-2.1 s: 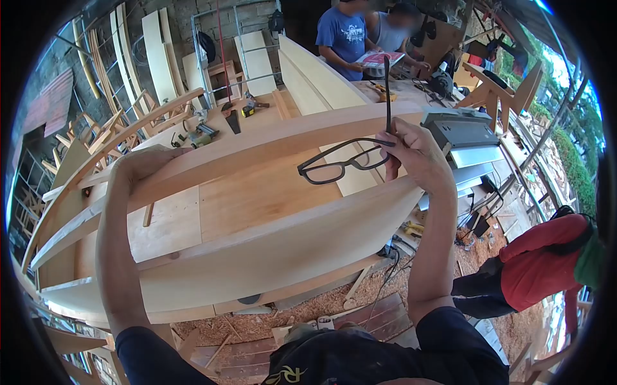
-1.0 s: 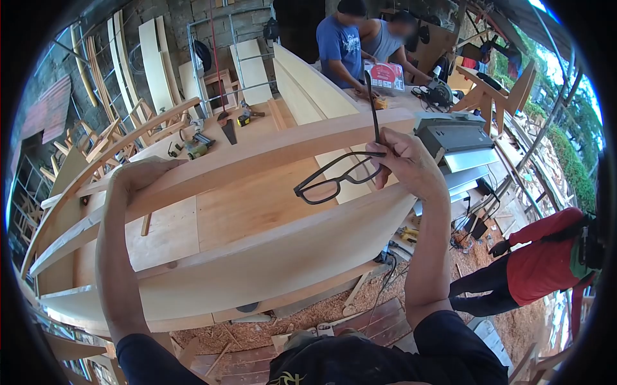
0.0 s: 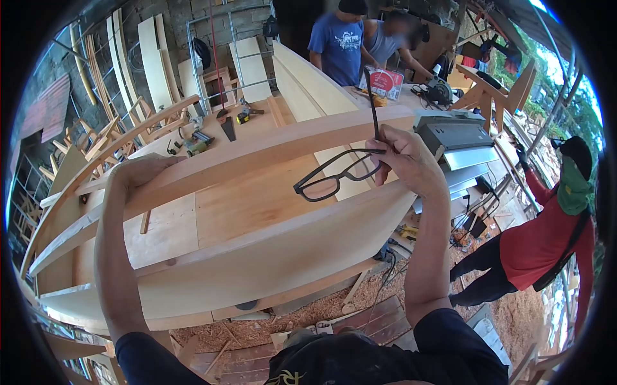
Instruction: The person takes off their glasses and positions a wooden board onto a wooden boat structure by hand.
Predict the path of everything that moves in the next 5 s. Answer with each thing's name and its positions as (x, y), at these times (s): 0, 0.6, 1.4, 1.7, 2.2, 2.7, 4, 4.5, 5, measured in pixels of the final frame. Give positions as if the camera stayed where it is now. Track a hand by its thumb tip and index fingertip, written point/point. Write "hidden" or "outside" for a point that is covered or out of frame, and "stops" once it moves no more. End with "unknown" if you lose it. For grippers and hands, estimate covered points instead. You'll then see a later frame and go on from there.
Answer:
left hand: (183, 159)/(183, 170) (177, 153)/(177, 154) (169, 158)/(170, 151) (176, 168)/(180, 164) (178, 167)/(181, 164) (179, 166)/(183, 167) stops

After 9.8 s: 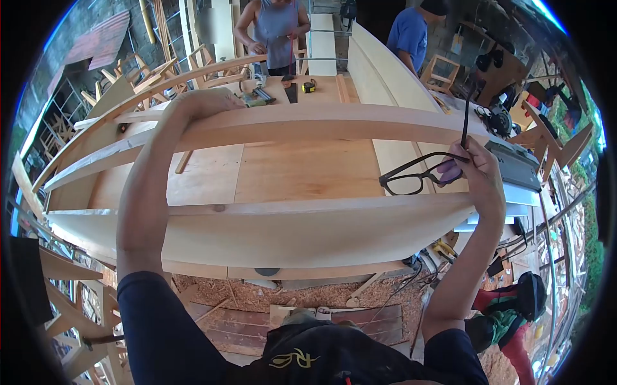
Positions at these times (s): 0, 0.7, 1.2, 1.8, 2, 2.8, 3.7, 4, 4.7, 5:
black-framed eyeglasses: (425, 174) (427, 173) (431, 170) (440, 163) (425, 178) (435, 243) (460, 158) hidden hidden hidden
left hand: (245, 113)/(246, 117) (244, 110)/(242, 115) (207, 58)/(200, 66) (267, 212)/(253, 186) (328, 227)/(317, 183) (401, 255)/(403, 239) (398, 112)/(396, 109) unknown
right hand: (455, 148)/(450, 152) (457, 146)/(450, 151) (459, 148)/(451, 147) (474, 143)/(463, 140) (472, 159)/(461, 150) (460, 243)/(475, 220) (522, 143)/(509, 130) unknown

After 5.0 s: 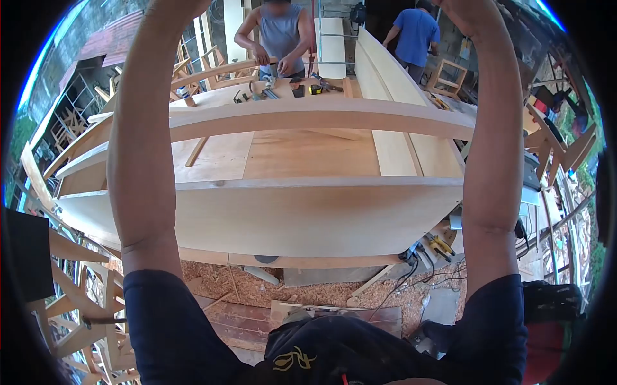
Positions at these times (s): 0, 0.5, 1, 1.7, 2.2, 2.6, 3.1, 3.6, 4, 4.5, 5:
black-framed eyeglasses: hidden (295, 25) (273, 64) (192, 103) (202, 104) (209, 106) (217, 108) stops
left hand: outside (274, 6)/(277, 12) (261, 52)/(270, 73) (206, 100)/(200, 105) (212, 114)/(209, 117) stops
right hand: outside (324, 10)/(317, 21) (291, 51)/(291, 50) (290, 137)/(307, 124) (280, 135)/(305, 116) (279, 134)/(306, 116) (271, 126)/(319, 118) (284, 137)/(314, 113) stops

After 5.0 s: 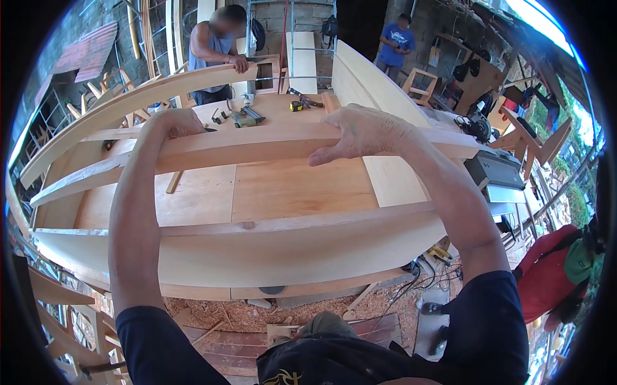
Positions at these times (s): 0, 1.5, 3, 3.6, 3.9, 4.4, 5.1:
right hand: (315, 168)/(334, 139) (314, 169)/(333, 142) (310, 171)/(328, 143) (314, 169)/(336, 142) (316, 170)/(334, 142) (314, 167)/(342, 145) (311, 144)/(321, 119)

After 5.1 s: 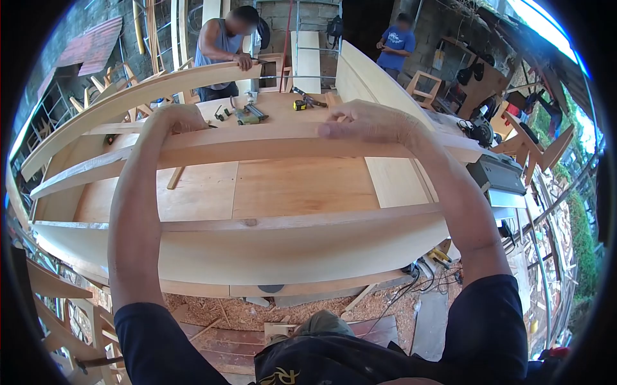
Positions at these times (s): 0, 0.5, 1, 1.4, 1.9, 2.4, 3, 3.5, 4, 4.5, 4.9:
right hand: (315, 142)/(326, 118) (318, 131)/(320, 98) (323, 157)/(345, 146) (330, 170)/(341, 148) (316, 114)/(330, 81) (319, 125)/(328, 81) (310, 127)/(351, 154) (321, 145)/(357, 147) (321, 163)/(346, 148) (325, 163)/(344, 145) (328, 165)/(349, 140)

